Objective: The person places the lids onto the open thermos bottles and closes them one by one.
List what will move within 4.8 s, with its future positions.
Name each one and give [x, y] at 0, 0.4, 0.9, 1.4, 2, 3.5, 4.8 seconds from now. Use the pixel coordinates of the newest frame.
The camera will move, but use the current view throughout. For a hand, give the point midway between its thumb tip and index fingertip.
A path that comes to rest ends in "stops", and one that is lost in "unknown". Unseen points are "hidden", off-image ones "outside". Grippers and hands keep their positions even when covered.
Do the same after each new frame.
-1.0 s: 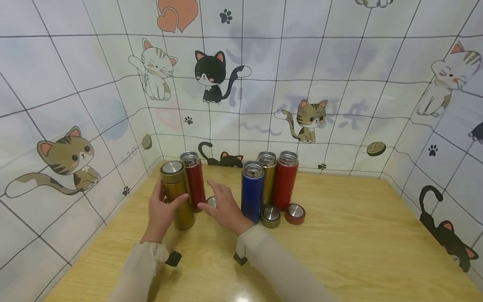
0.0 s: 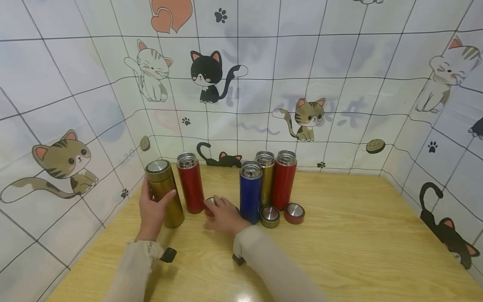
gold thermos with lid: [164, 194] [158, 194] [152, 195] [147, 196] stops
red lid with steel top: [210, 206] [210, 205] [209, 207] [207, 214] [206, 218] [210, 209] [210, 200]
right hand: [206, 212] [207, 216] [209, 218] [209, 219] [208, 218] [208, 208] [208, 198]

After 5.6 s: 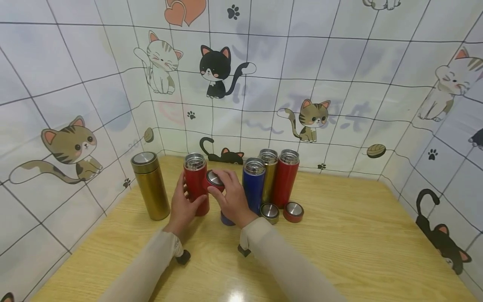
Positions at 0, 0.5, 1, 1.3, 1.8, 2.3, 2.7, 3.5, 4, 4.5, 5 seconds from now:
red thermos bottle: [197, 185] [197, 188] [198, 191] [199, 193] [201, 196] stops
red lid with steel top: [216, 180] [215, 176] [209, 171] [207, 169] [204, 164] [201, 164] [201, 167] stops
left hand: [198, 181] [198, 185] [199, 189] [201, 191] [204, 192] [204, 193] [205, 194] [207, 179] stops
right hand: [214, 179] [213, 175] [209, 170] [208, 168] [203, 162] [200, 162] [199, 166] stops

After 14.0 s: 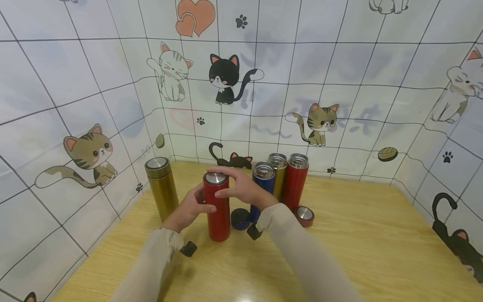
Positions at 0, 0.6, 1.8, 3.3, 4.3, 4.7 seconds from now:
red thermos bottle: [218, 211] [218, 211] [216, 201] [211, 189] [206, 182] [205, 181]
red lid with steel top: [216, 180] [215, 180] [215, 172] [209, 161] [203, 155] [203, 154]
blue lid with black top: [241, 219] [241, 219] [241, 219] [241, 219] [235, 223] [235, 227]
left hand: [221, 194] [221, 193] [220, 184] [215, 173] [207, 166] [206, 165]
right hand: [214, 182] [212, 182] [219, 172] [225, 206] [234, 224] [236, 227]

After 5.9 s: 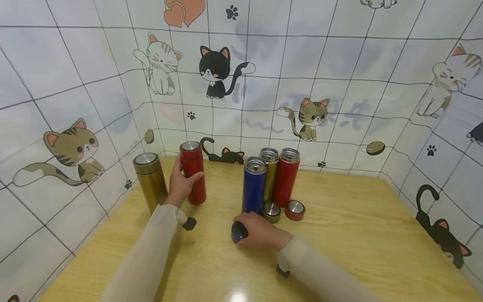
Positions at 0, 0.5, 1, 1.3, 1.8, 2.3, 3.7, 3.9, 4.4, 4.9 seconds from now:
blue lid with black top: [239, 232] [243, 230] [253, 229] [257, 224] [262, 215] [265, 210] [270, 198] [270, 198] [270, 193] [272, 183]
left hand: [195, 161] [194, 166] [188, 172] [190, 177] [204, 185] [228, 188] [254, 189] stops
right hand: [238, 233] [241, 231] [251, 231] [255, 226] [259, 215] [262, 209] [268, 194] [268, 193] [270, 186] [271, 179]

